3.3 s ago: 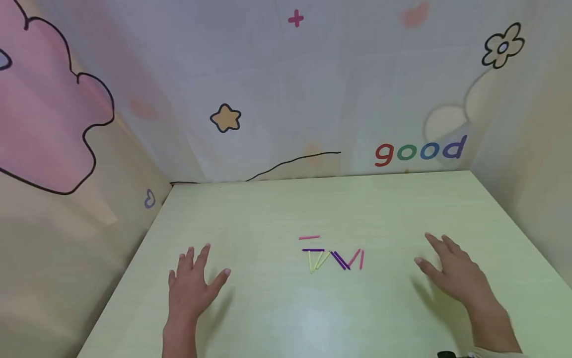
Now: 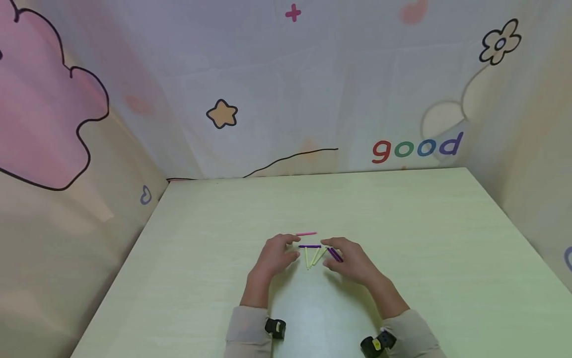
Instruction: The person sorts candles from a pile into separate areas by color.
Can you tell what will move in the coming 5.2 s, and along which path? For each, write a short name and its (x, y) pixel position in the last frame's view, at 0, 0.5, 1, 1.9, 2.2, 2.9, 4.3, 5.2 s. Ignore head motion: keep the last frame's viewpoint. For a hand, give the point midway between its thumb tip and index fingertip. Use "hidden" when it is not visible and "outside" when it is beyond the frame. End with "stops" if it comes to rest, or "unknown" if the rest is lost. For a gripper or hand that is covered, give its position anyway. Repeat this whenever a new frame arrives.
yellow candle: (307, 258) (307, 258) (307, 259) (305, 258) (305, 258) (304, 260) (287, 257) (255, 257)
left hand: (301, 242) (307, 249) (307, 253) (301, 255) (302, 255) (300, 257) (285, 255) (256, 254)
right hand: (323, 247) (320, 248) (318, 248) (344, 243) (352, 243) (361, 251) stops

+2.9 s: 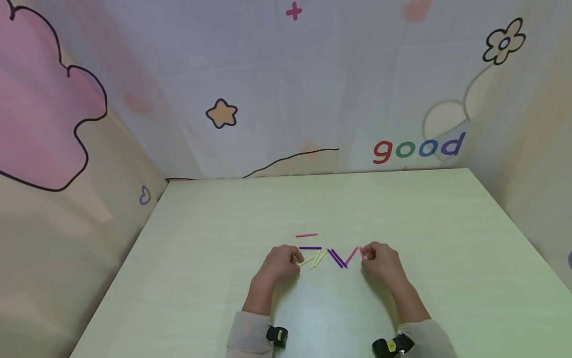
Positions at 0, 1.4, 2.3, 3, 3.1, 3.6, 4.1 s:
yellow candle: (305, 262) (287, 259) (255, 258) (243, 262) (243, 263) (242, 264) hidden
left hand: (300, 259) (286, 256) (256, 255) (246, 259) (245, 259) (247, 258) (260, 257)

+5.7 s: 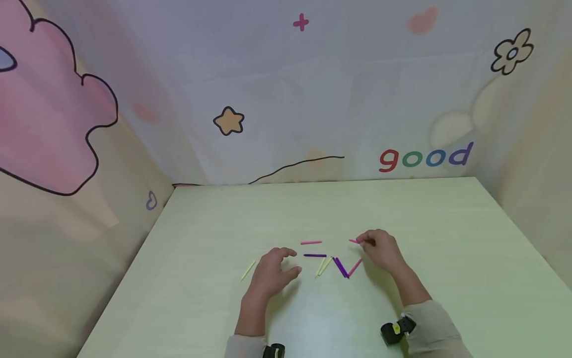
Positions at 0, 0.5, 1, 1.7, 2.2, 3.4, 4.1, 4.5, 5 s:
pink candle: (357, 242) (350, 234) (342, 228) (338, 220) stops
left hand: (300, 256) (305, 253) (309, 249) (311, 246) (309, 246) (308, 252) (307, 252) (307, 254) (302, 256)
right hand: (359, 238) (352, 230) (343, 225) (341, 218) (340, 218) (341, 217) (345, 218) (338, 228) (322, 242)

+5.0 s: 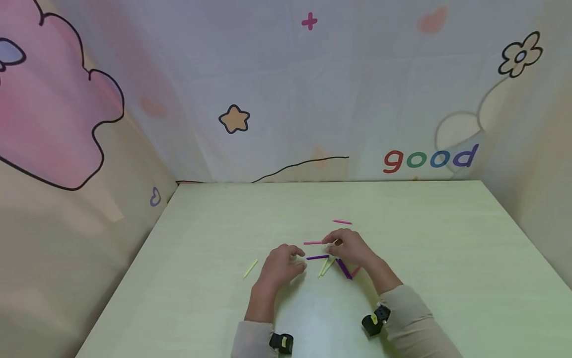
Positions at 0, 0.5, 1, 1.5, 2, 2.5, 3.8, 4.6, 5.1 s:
purple candle: (317, 258) (317, 258) (314, 258) (314, 256) (329, 255) (346, 253) (393, 251) (415, 257) (418, 260)
left hand: (306, 255) (297, 253) (295, 254) (296, 253) (309, 258) (317, 261) (325, 266) (317, 265) (319, 264)
right hand: (326, 242) (315, 250) (318, 252) (318, 250) (332, 250) (346, 248) (392, 249) (409, 253) (413, 256)

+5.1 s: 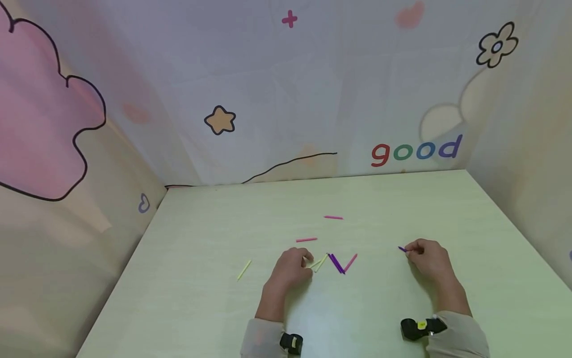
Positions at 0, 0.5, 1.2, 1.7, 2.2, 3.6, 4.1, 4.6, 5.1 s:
yellow candle: (313, 265) (313, 264) (312, 264) (306, 262) (299, 264) (268, 268) (254, 272) (249, 274) (246, 276)
left hand: (311, 261) (312, 260) (311, 259) (306, 257) (299, 260) (270, 264) (257, 267) (251, 269) (249, 270)
right hand: (403, 248) (406, 246) (406, 247) (400, 243) (387, 249) (354, 250) (350, 253) stops

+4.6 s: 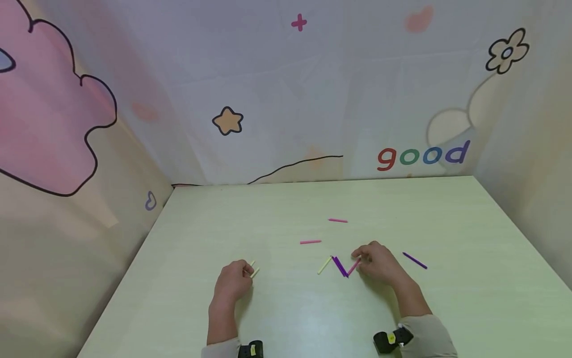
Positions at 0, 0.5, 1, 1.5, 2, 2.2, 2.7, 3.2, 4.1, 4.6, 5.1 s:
left hand: (255, 269) (253, 270) (253, 271) (254, 272) (266, 270) (264, 270) (254, 269) (278, 263) (313, 261) (326, 263) (338, 264)
right hand: (355, 257) (355, 259) (362, 263) (367, 262) (364, 260) (363, 259) (363, 257) (361, 256) (354, 258) stops

